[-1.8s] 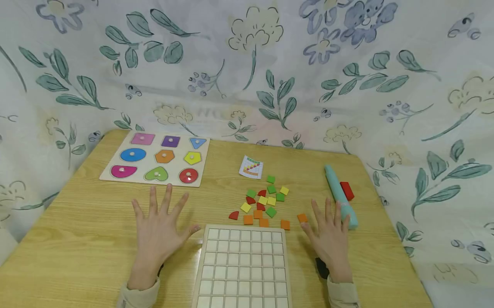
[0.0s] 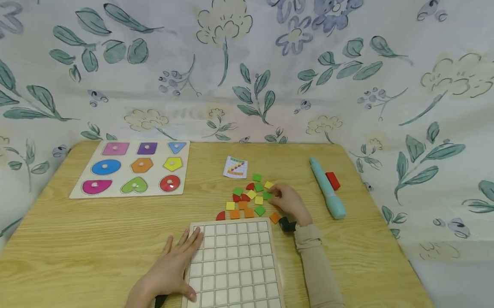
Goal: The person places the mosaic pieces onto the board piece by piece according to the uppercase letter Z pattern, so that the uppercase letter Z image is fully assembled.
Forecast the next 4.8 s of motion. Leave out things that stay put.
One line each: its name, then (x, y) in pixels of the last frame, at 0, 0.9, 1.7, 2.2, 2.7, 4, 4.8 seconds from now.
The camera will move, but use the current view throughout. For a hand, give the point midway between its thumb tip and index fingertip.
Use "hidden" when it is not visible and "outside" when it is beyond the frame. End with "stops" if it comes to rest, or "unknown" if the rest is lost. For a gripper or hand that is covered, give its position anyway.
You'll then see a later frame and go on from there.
green square tile: (267, 196) (206, 224) stops
green square tile: (260, 210) (260, 210) (260, 210) (256, 204) (242, 200) (217, 226) (217, 226)
green square tile: (238, 191) (238, 191) (238, 191) (238, 191) (238, 191) (238, 187) (232, 208)
right hand: (264, 196) (202, 221) (249, 202) (249, 206) (238, 201) (230, 186) (228, 205)

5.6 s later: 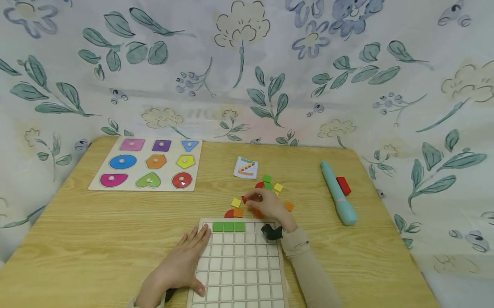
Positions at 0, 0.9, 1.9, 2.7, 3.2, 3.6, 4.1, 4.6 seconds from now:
green square tile: (268, 186) (267, 194) (250, 227) stops
green square tile: (267, 178) (267, 178) (267, 178) (267, 178) (268, 183) (268, 204) (260, 227) (260, 227)
right hand: (242, 202) (262, 194) (245, 223) (263, 178) (261, 182) (263, 200) (256, 223) (267, 197)

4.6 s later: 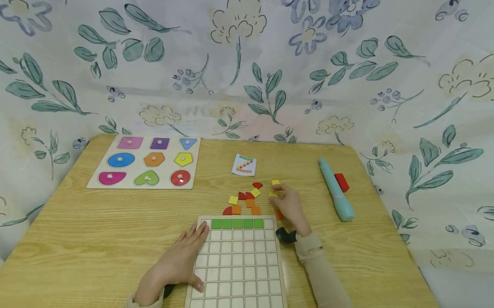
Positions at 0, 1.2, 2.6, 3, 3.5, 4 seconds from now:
yellow square tile: (273, 194) (255, 221) (248, 235) stops
yellow square tile: (276, 182) (276, 182) (274, 185) (276, 188) (275, 192) (253, 212)
right hand: (265, 194) (252, 219) (273, 178) (269, 183) (266, 190) (251, 209)

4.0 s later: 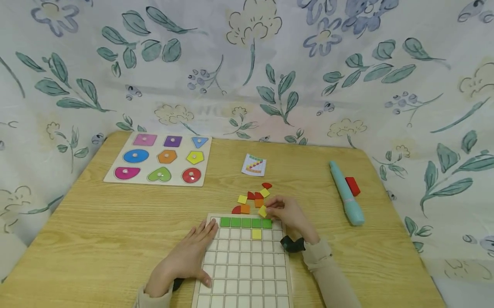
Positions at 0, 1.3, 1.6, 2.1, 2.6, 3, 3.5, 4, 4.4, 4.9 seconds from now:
yellow square tile: (262, 211) (246, 245) stops
yellow square tile: (265, 192) (265, 194) (272, 194) (273, 197) (254, 217) (235, 250) (233, 258) stops
right hand: (261, 209) (257, 193) (265, 194) (267, 196) (251, 217) (231, 250) (228, 257) (235, 206) (237, 200) (242, 203)

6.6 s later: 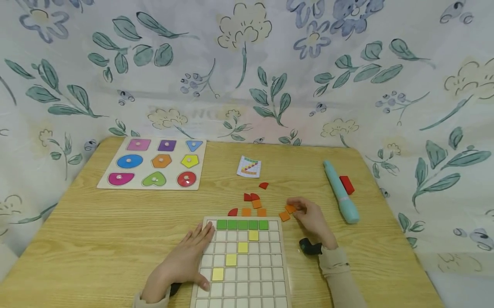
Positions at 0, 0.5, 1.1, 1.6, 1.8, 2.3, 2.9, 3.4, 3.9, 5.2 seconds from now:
orange square tile: (290, 208) (294, 210) (259, 232) (254, 234) (243, 247) (215, 289) stops
orange square tile: (284, 216) (284, 216) (284, 216) (284, 216) (284, 216) (284, 216) (283, 216) (292, 219) (286, 223) (227, 287)
right hand: (286, 207) (286, 210) (257, 230) (251, 232) (240, 244) (208, 288) (272, 217) (286, 217) (281, 220) (217, 294)

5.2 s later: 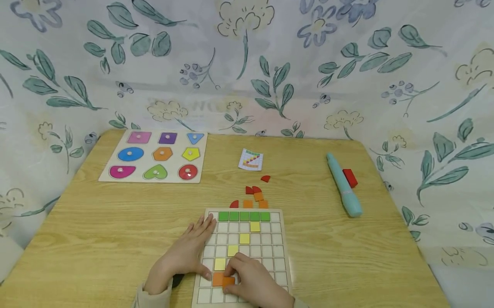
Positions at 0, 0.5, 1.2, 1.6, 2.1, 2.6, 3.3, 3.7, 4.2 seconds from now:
orange square tile: (263, 204) (263, 204) (263, 204) (263, 204) (261, 204) (234, 252) (244, 278) stops
right hand: (219, 287) (223, 280) (265, 203) (262, 197) (255, 199) (229, 246) (235, 277) (229, 277) (240, 204)

